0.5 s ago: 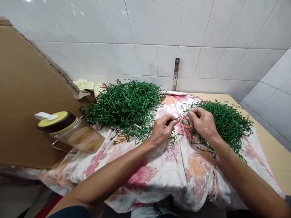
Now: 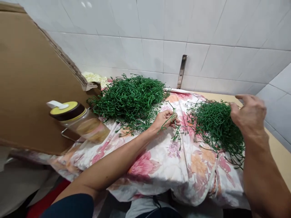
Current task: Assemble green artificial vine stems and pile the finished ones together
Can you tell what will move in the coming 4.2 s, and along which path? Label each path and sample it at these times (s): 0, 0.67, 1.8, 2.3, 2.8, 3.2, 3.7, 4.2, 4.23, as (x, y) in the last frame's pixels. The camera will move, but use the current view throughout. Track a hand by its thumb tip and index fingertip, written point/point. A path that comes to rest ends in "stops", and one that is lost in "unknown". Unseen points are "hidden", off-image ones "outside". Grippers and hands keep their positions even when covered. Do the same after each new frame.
small bunch of green vine stems: (175, 124) (173, 126) (174, 125) (177, 123) (176, 125) (184, 127) stops
left hand: (181, 116)/(174, 118) (181, 116)/(174, 119) (181, 117)/(175, 118) (184, 124)/(178, 121) (185, 127)/(178, 126) (181, 128)/(179, 125) (179, 127)/(181, 125) stops
right hand: (233, 103)/(234, 97) (179, 126)/(179, 125) (181, 124)/(181, 123) (181, 124)/(182, 125) (185, 123)/(184, 123) (186, 124)/(184, 125) (182, 127)/(184, 128) (182, 126)/(182, 127) (183, 126)/(182, 126)

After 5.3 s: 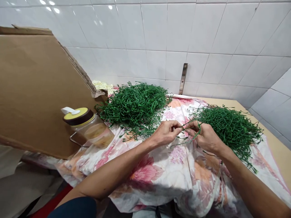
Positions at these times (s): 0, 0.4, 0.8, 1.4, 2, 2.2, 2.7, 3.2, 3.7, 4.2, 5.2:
small bunch of green vine stems: (189, 131) (191, 133) (190, 135) (186, 136) (185, 129) (184, 129) (182, 125) (182, 127) (181, 129) (181, 128) (177, 125)
left hand: (183, 129)/(183, 132) (183, 130)/(182, 132) (182, 131)/(184, 131) (179, 130)/(180, 133) (179, 126)/(179, 129) (178, 126)/(178, 129) (181, 125)/(179, 128) (181, 126)/(180, 128) (182, 127)/(181, 129) (182, 126)/(180, 128) (184, 125)/(179, 127)
right hand: (187, 131)/(185, 129) (186, 134)/(184, 132) (186, 132)/(186, 135) (184, 131)/(187, 136) (187, 125)/(186, 127) (194, 121)/(194, 125) (202, 118)/(199, 114) (186, 128)/(185, 128) (184, 129)/(183, 128) (189, 123)/(190, 126) (199, 120)/(196, 115)

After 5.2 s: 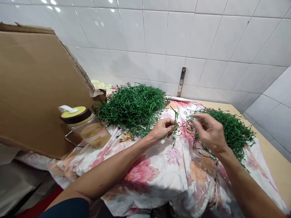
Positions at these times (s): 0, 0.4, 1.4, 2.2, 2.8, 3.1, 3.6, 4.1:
small bunch of green vine stems: (175, 126) (173, 127) (180, 131) (186, 133) (185, 132) (185, 132) (184, 133) (182, 132)
left hand: (181, 127)/(176, 128) (180, 124)/(175, 127) (182, 130)/(180, 131) (183, 131)/(179, 134) (179, 131)/(179, 133) (180, 130)/(180, 133) (178, 130)/(179, 131) (177, 129)/(179, 130)
right hand: (195, 122)/(193, 117) (183, 130)/(182, 131) (179, 135)/(181, 138) (183, 131)/(182, 131) (184, 131)/(182, 131) (183, 132)/(182, 132) (177, 132)/(178, 136) (177, 130)/(178, 134)

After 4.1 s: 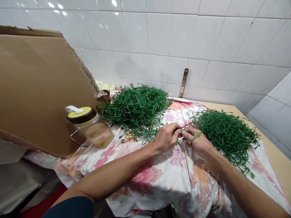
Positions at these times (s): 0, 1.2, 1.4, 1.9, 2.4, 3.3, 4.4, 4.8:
small bunch of green vine stems: (186, 133) (185, 135) (185, 135) (185, 135) (182, 131) (180, 123) (180, 127) (179, 127)
left hand: (180, 130)/(182, 131) (179, 129)/(182, 130) (180, 129)/(182, 130) (182, 128)/(181, 130) (177, 123)/(175, 127) (180, 120)/(176, 124) (182, 124)/(178, 129) (181, 125)/(177, 129)

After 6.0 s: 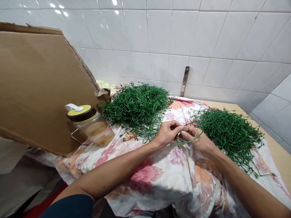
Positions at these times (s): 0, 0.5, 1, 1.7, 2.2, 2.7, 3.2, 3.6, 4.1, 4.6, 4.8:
small bunch of green vine stems: (185, 133) (184, 129) (178, 120) (178, 128) (181, 127) (184, 132) (182, 127) (183, 127) (175, 116) (180, 117) (182, 121)
left hand: (185, 127)/(183, 130) (185, 126)/(181, 130) (179, 118)/(174, 121) (183, 122)/(179, 123) (183, 124)/(179, 122) (189, 130)/(184, 130) (185, 128)/(181, 132) (184, 128)/(181, 131) (175, 119)/(173, 123) (181, 122)/(177, 125) (184, 124)/(179, 127)
right hand: (181, 132)/(181, 135) (180, 132)/(182, 137) (187, 129)/(188, 134) (230, 110)/(227, 106) (184, 131)/(182, 130) (186, 133)/(184, 134) (186, 131)/(185, 133) (183, 132)/(184, 137) (183, 133)/(182, 137) (191, 128)/(191, 132) (186, 129)/(185, 130)

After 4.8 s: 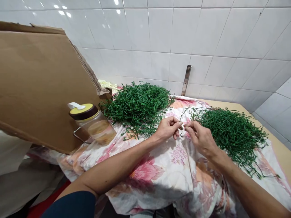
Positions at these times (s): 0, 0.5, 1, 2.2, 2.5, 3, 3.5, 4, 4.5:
small bunch of green vine stems: (183, 121) (179, 121) (173, 124) (190, 133) (195, 137) (281, 94) hidden hidden hidden
tangled cluster of green vine stems: hidden hidden hidden (151, 130) (151, 130) (151, 130) (167, 128) (176, 105) (186, 122)
left hand: (185, 123)/(180, 126) (185, 124)/(179, 125) (182, 121)/(175, 124) (180, 128)/(182, 130) (182, 134)/(185, 136) (188, 132)/(187, 134) (160, 136)/(161, 132) (175, 116)/(176, 114) (185, 126)/(185, 124)
right hand: (187, 128)/(186, 129) (181, 130)/(180, 134) (175, 142)/(180, 149) (191, 124)/(187, 121) (189, 130)/(186, 128) (261, 97)/(244, 99) (186, 127)/(185, 125) (181, 135)/(179, 132) (180, 136)/(182, 134)

